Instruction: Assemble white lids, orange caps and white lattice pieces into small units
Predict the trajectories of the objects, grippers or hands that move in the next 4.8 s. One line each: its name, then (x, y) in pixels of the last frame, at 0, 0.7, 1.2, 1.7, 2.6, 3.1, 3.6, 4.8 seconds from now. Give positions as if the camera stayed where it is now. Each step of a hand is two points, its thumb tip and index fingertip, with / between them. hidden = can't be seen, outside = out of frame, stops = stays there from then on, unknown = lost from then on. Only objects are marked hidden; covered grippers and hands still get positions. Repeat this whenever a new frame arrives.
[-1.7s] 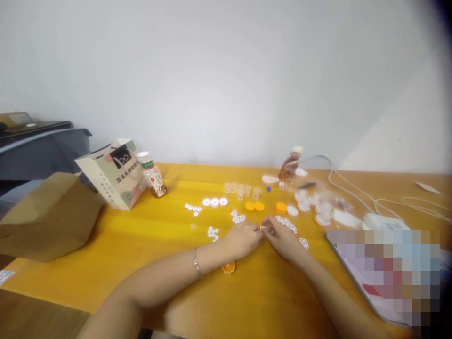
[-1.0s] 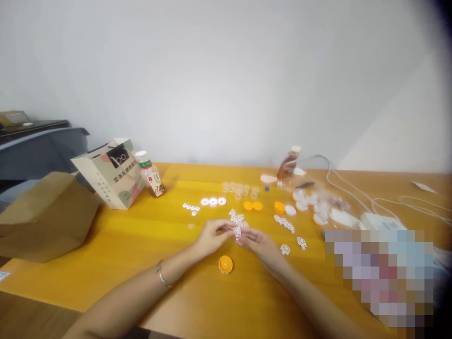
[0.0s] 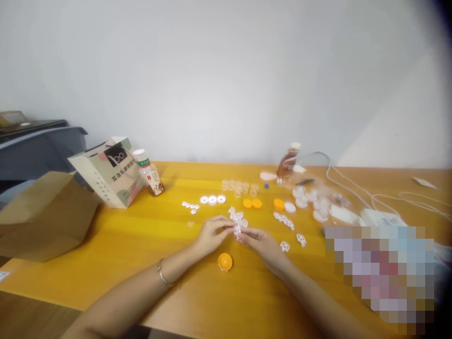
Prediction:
orange cap: (225, 262) (225, 262) (225, 262) (225, 262) (225, 262) (225, 262) (225, 262) (230, 245)
white lattice piece: (237, 230) (235, 232) (235, 233) (235, 225) (235, 227) (236, 225) (236, 227) (227, 236)
white lattice piece: (238, 231) (237, 234) (237, 235) (246, 223) (237, 227) (238, 227) (238, 228) (229, 237)
left hand: (234, 229)/(239, 226) (236, 232)/(237, 228) (234, 231)/(236, 228) (235, 231)/(238, 232) (234, 223)/(235, 225) (235, 225)/(233, 219) (237, 228)/(235, 224) (230, 235)/(227, 235)
right hand: (239, 235)/(234, 228) (238, 235)/(236, 235) (240, 233)/(239, 233) (248, 225)/(249, 222) (239, 232)/(239, 225) (240, 231)/(241, 227) (239, 232)/(240, 230) (231, 250)/(228, 245)

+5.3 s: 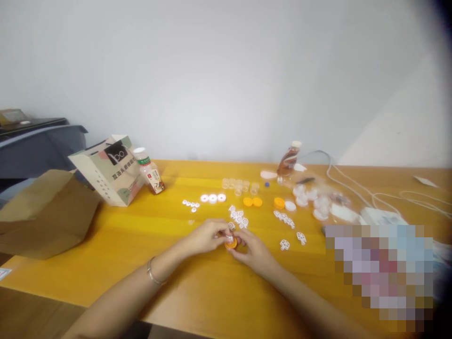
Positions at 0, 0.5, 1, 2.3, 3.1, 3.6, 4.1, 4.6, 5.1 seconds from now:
orange cap: (231, 243) (233, 244) (234, 240) (239, 233) (237, 238) stops
white lattice piece: (230, 237) (232, 240) (234, 235) (236, 227) stops
white lattice piece: (230, 239) (233, 242) (235, 237) (236, 229) stops
left hand: (232, 239)/(232, 240) (231, 240)/(234, 245) (237, 233)/(237, 228) (233, 227)/(235, 217) (232, 229)/(232, 224) (232, 231)/(238, 224) (230, 228)/(235, 214) stops
right hand: (232, 247)/(228, 241) (232, 247)/(230, 245) (232, 244)/(231, 236) (233, 236)/(234, 224) (235, 239)/(232, 237) (237, 240)/(233, 242) (237, 240)/(232, 239) (237, 241)/(227, 234) (238, 238)/(229, 232)

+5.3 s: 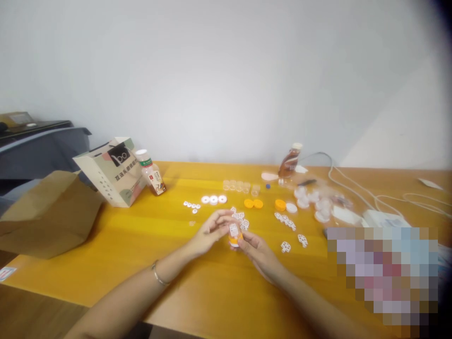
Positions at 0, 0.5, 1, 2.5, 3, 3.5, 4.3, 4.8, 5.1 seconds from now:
orange cap: (236, 240) (239, 235) (238, 239) hidden hidden hidden (306, 211) stops
small white disc: (195, 211) (195, 211) (195, 211) (195, 211) (195, 211) (194, 210) (226, 246) stops
left hand: (230, 228)/(233, 213) (234, 235)/(236, 218) (241, 239)/(241, 235) (251, 294)/(260, 281) (250, 291)/(259, 280) (195, 208)/(195, 209) (230, 246)/(227, 241) (207, 200)/(207, 199) (215, 209)/(215, 202)
right hand: (238, 239)/(230, 233) (241, 237)/(244, 227) (245, 237)/(249, 233) unknown

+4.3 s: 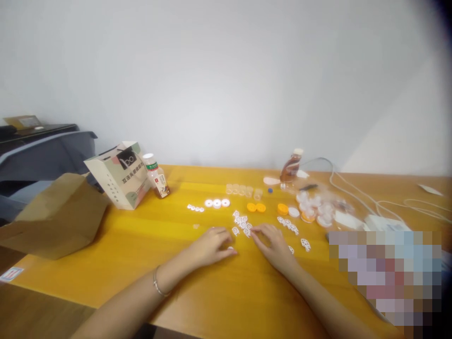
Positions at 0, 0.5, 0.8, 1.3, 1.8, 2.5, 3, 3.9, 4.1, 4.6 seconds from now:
round white lid: (208, 203) (207, 202) (216, 207) (230, 246) (232, 249) stops
left hand: (234, 249)/(230, 244) (211, 204)/(210, 202) (219, 213)/(219, 205) (234, 254)/(235, 244) (202, 222)/(204, 226) (196, 227)/(196, 230) (196, 225)/(194, 228) (232, 249)/(231, 249) (231, 249)/(230, 250) (229, 251)/(235, 249)
right hand: (252, 235)/(250, 232) (254, 234)/(252, 233) (255, 233)/(253, 232) (254, 234)/(252, 233) (253, 235)/(249, 235) (243, 247)/(240, 243) (238, 254)/(233, 248) stops

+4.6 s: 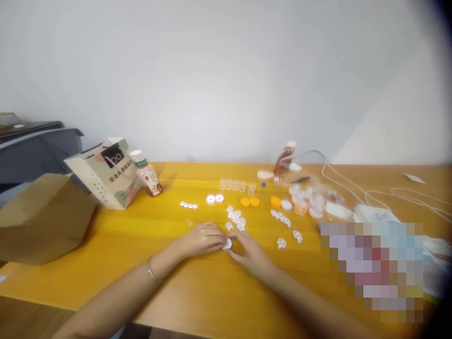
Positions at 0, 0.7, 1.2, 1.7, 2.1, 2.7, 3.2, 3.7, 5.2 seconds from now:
tiny white gear: (206, 231) (206, 231) (206, 231) (206, 231) (206, 231) (206, 231) (206, 231) (207, 231) (228, 236)
left hand: (223, 246)/(229, 244) (222, 243)/(226, 242) (221, 250)/(228, 246) (225, 243)/(226, 244) (228, 242)/(228, 243) (228, 241)/(230, 239) (204, 224)/(207, 224) (207, 232)/(209, 233) (221, 240)/(228, 242)
right hand: (230, 248)/(226, 240) (229, 247)/(225, 243) (229, 248)/(224, 246) (229, 250)/(224, 247) (230, 249)/(226, 246) (231, 239)/(232, 233) (233, 236)/(235, 232) (234, 235)/(235, 231) (231, 243)/(233, 234)

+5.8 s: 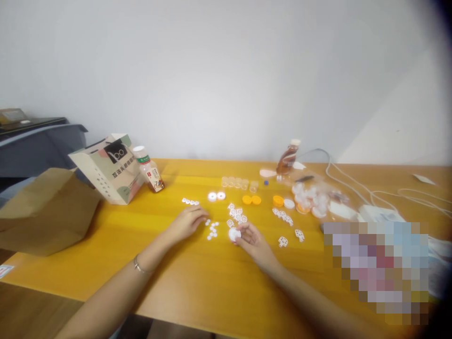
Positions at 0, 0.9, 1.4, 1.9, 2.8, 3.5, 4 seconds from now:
tiny white gear: (208, 222) (210, 224) (211, 225) (217, 229) (229, 236) (231, 235) hidden
left hand: (206, 218)/(211, 218) (212, 224)/(214, 225) (210, 224)/(212, 226) (218, 230)/(223, 227) (228, 241)/(235, 240) (223, 249)/(235, 241) (228, 235)/(232, 229)
right hand: (235, 235)/(239, 231) (234, 237)/(240, 232) (235, 236)/(238, 231) (233, 240)/(237, 235) (233, 241)/(234, 240) (236, 240)/(243, 231) (234, 238)/(243, 233)

